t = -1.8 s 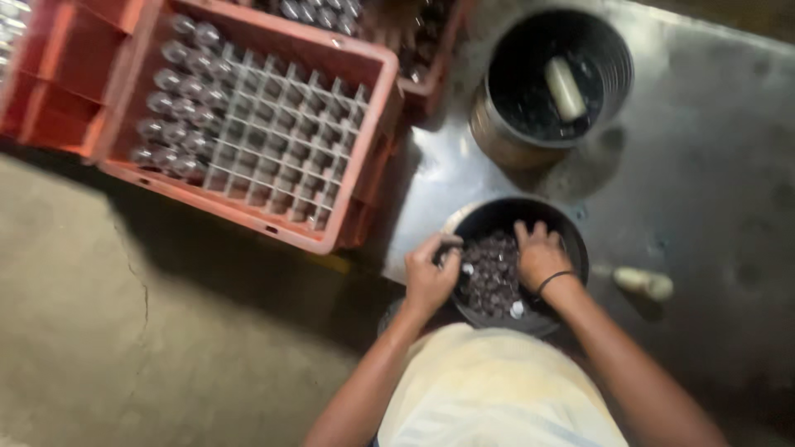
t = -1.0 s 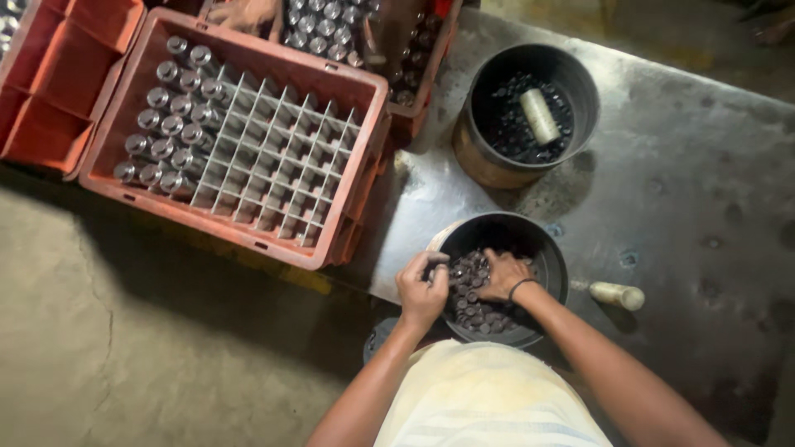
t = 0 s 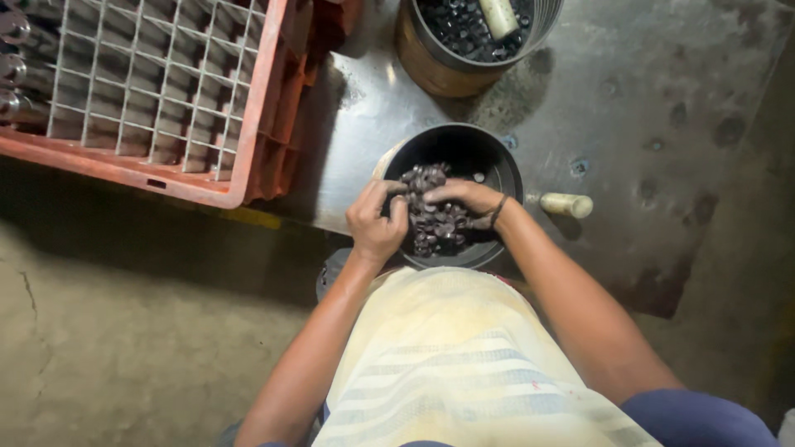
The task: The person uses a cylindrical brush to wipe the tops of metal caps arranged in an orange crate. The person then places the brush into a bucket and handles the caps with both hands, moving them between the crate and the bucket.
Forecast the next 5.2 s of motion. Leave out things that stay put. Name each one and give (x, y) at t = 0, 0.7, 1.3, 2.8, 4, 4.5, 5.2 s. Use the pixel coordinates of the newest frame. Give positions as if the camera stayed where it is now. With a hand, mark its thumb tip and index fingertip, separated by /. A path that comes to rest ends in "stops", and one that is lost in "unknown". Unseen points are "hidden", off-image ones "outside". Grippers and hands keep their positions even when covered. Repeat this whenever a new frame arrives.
right hand: (422, 192)/(406, 195) (488, 149)/(427, 173) (498, 147)/(433, 169) (433, 243)/(416, 208) (427, 227)/(448, 165) (429, 237)/(427, 188) (433, 214)/(428, 162)

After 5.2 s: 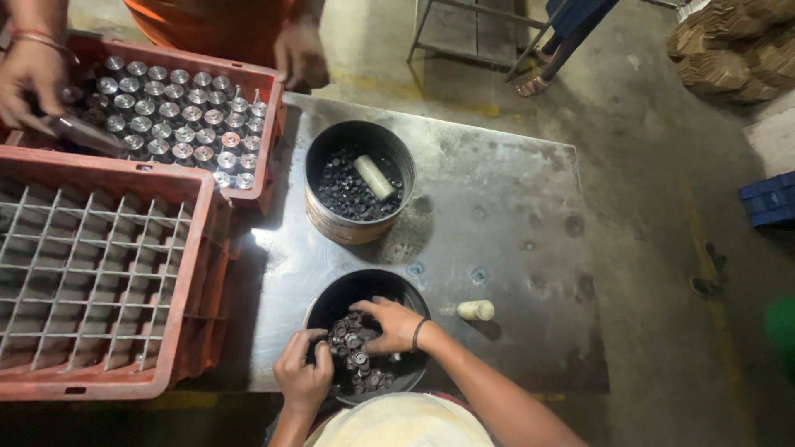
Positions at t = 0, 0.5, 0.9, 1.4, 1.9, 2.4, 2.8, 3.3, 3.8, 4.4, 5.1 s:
round black tin bucket: (366, 337) (367, 335) (369, 332) (367, 332) (367, 332) (364, 328) (359, 314) (360, 300) (359, 289) stops
handful of small dark caps: (352, 343) (350, 338) (345, 339) (352, 349) (364, 342) (352, 339) (347, 332) (349, 325) (353, 313) (346, 300) (351, 300)
left hand: (317, 341)/(320, 332) (316, 339)/(319, 330) (317, 338)/(320, 330) (316, 336)/(319, 328) (314, 335)/(318, 328) (309, 327)/(312, 318) (306, 309)/(308, 301) (308, 295)/(310, 288) stops
right hand: (365, 351)/(352, 304) (348, 366)/(348, 311) (352, 371)/(347, 312) (352, 368)/(361, 336) (368, 349)/(368, 324) (352, 347)/(363, 318) (344, 315)/(358, 299) (337, 306)/(362, 290) (347, 306)/(342, 293) (338, 327)/(334, 303) (351, 293)/(364, 250)

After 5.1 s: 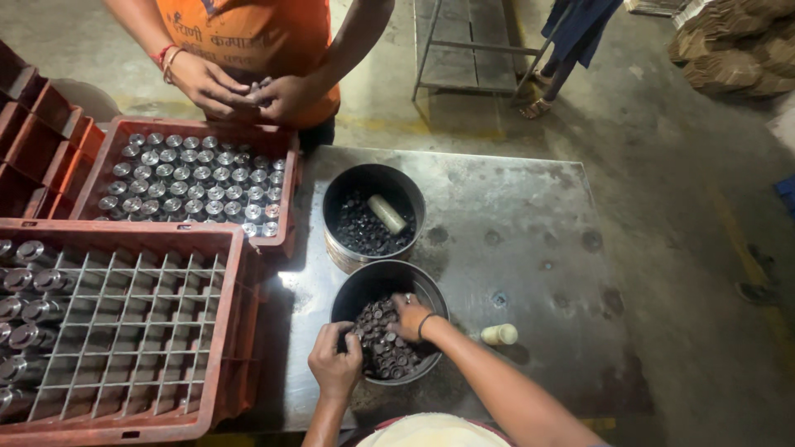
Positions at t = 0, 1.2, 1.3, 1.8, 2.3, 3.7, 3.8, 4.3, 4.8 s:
left hand: (347, 332)/(348, 325) (348, 331)/(349, 325) (348, 332)/(349, 325) (348, 332)/(348, 326) (347, 331)/(348, 326) (353, 338)/(351, 329) (365, 339)/(357, 325) (365, 322)/(383, 312) (372, 325)/(388, 318)
right hand: (382, 329)/(391, 286) (379, 357)/(374, 326) (379, 351)/(374, 327) (376, 342)/(368, 314) (366, 350)/(371, 310) (385, 322)/(379, 310) (396, 308)/(386, 304) (426, 289)/(396, 302) (417, 292)/(403, 298)

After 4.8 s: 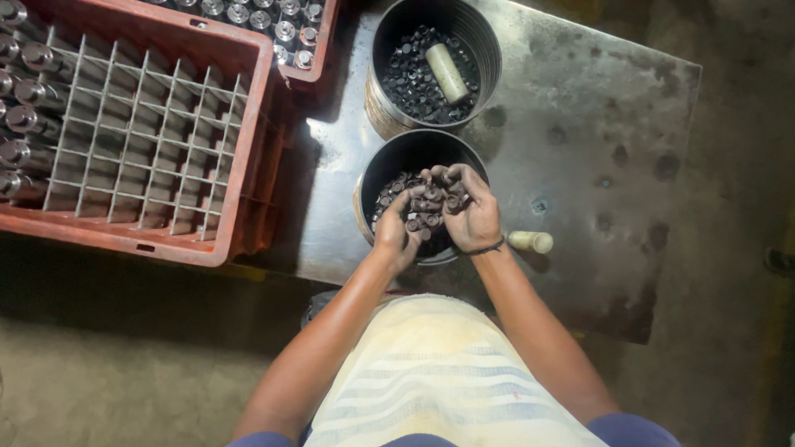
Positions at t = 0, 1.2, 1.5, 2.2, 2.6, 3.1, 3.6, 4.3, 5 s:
right hand: (468, 167)/(452, 169) (461, 169)/(462, 153) (471, 156)/(473, 143) (471, 151)/(465, 143) (472, 151)/(465, 146) (470, 152)/(460, 145) (457, 162)/(447, 151) (418, 212)/(417, 190) (434, 195)/(433, 185)

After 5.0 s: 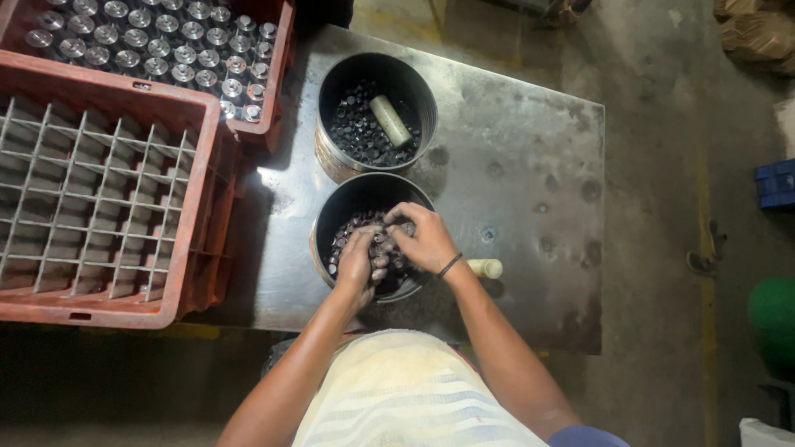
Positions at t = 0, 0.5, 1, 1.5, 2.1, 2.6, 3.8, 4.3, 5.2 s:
left hand: (371, 231)/(379, 229) (356, 223)/(378, 232) (364, 224)/(378, 230) (360, 224)/(380, 229) (357, 221)/(381, 225) (365, 223)/(383, 227) (361, 224)/(378, 223) (366, 229)/(378, 220) (374, 233)/(380, 221)
right hand: (392, 230)/(390, 221) (369, 254)/(364, 229) (380, 237)/(375, 228) (371, 251)/(366, 227) (381, 233)/(378, 225) (375, 247)/(371, 232) (374, 241)/(368, 231) (385, 241)/(382, 228) (603, 176)/(549, 145)

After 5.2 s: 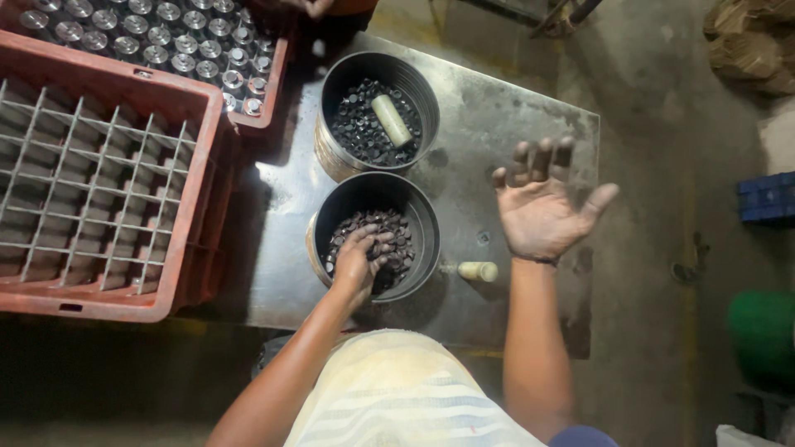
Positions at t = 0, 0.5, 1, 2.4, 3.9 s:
left hand: (374, 232)/(380, 220) (375, 232)/(382, 218) (380, 236)/(384, 222) (378, 234)/(389, 226) (361, 231)/(359, 220)
right hand: (606, 185)/(554, 152) (389, 242)/(383, 226) (385, 256)/(382, 236) (380, 246)/(379, 230) (366, 267)/(355, 242)

